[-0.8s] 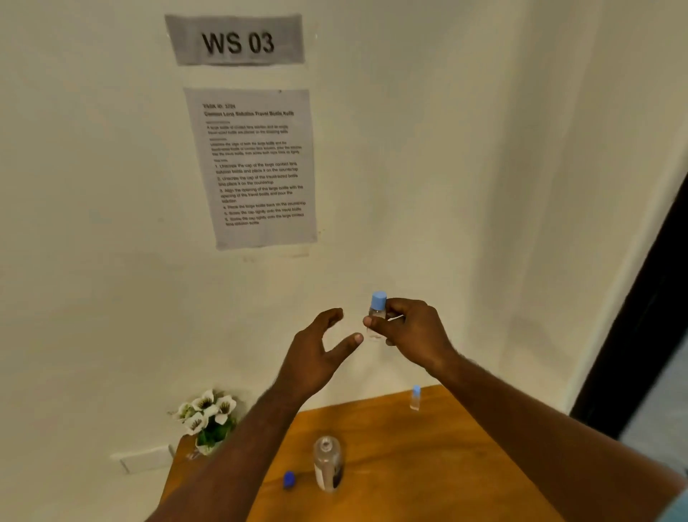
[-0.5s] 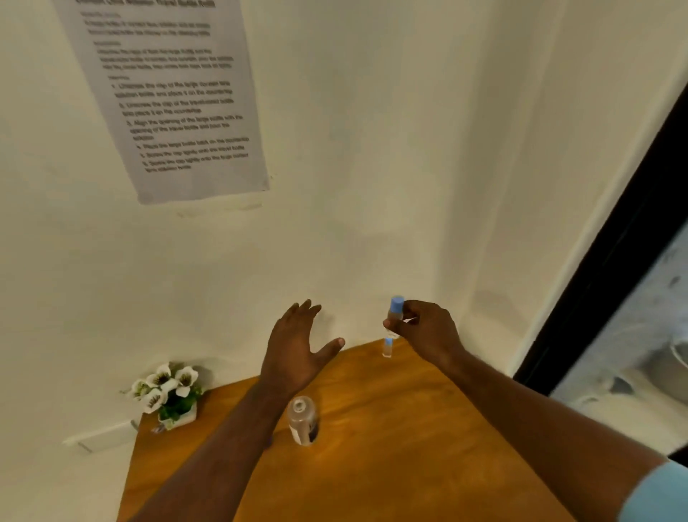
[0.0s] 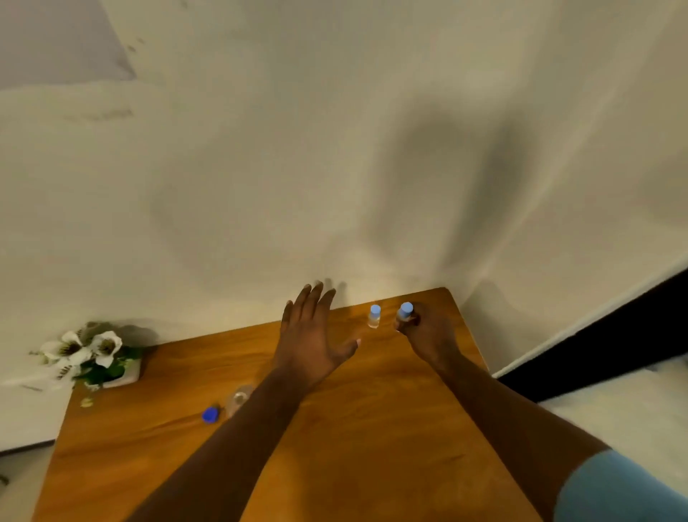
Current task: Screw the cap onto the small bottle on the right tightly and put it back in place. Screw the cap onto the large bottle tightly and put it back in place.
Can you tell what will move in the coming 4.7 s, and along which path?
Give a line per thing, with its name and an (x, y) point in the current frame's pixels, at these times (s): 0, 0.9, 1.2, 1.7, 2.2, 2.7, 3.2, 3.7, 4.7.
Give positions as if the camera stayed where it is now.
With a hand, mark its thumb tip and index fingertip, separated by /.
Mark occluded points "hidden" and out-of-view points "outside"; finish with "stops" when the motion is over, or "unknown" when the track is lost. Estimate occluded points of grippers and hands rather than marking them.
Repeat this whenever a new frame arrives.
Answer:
large clear solution bottle: (240, 400) (240, 400) (240, 400) (240, 400) (240, 400) (240, 400) (240, 400) (247, 407) (169, 355)
dark blue bottle cap: (211, 414) (211, 414) (211, 414) (211, 414) (211, 414) (204, 414) (220, 459) (305, 431) (130, 324)
left hand: (360, 334)/(330, 284) (361, 335)/(333, 292) (337, 343)/(310, 298) (224, 426)/(191, 369) (151, 491)/(116, 432) (127, 493)/(99, 437) (174, 466)/(152, 410) (259, 439)/(244, 389) (178, 391)/(159, 337)
right hand: (396, 318)/(400, 324) (398, 327)/(402, 304) (399, 339)/(408, 318) (318, 383)/(320, 365) (183, 476)/(194, 453) (189, 422)/(209, 396) (198, 471)/(214, 451) (294, 443)/(301, 419) (130, 341)/(94, 314)

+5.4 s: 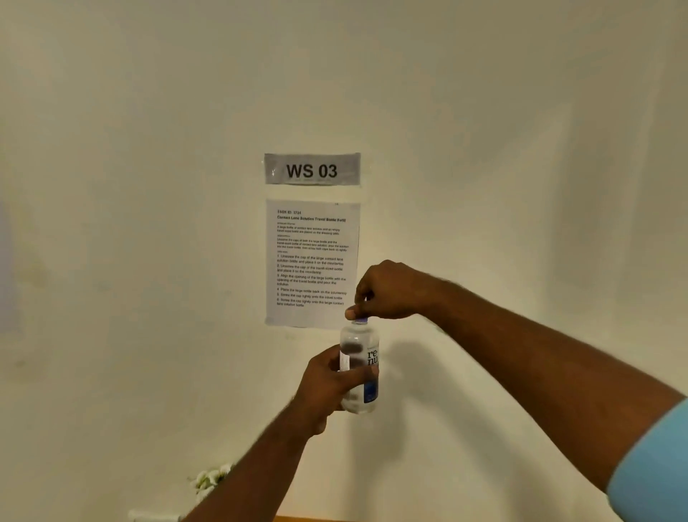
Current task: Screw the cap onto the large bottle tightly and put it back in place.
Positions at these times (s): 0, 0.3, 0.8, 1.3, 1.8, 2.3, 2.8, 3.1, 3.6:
large clear solution bottle: (359, 366) (365, 347) (366, 340) (370, 348) (359, 336) (325, 386) (279, 481) (268, 521) outside
dark blue bottle cap: (360, 317) (365, 294) (368, 284) (373, 298) (360, 279) (325, 337) (281, 443) (271, 491) (265, 506)
left hand: (375, 373)/(366, 354) (380, 352)/(372, 332) (383, 344)/(375, 323) (388, 348)/(376, 328) (374, 337)/(364, 319) (334, 412)/(320, 372) (239, 503)/(217, 454) outside/(206, 486) outside/(208, 500)
right hand: (347, 314)/(361, 308) (370, 293)/(354, 283) (373, 282)/(358, 270) (363, 292)/(373, 286) (352, 320)/(367, 305) (315, 378)/(332, 360) (266, 486)/(289, 455) outside/(273, 500) outside/(271, 509)

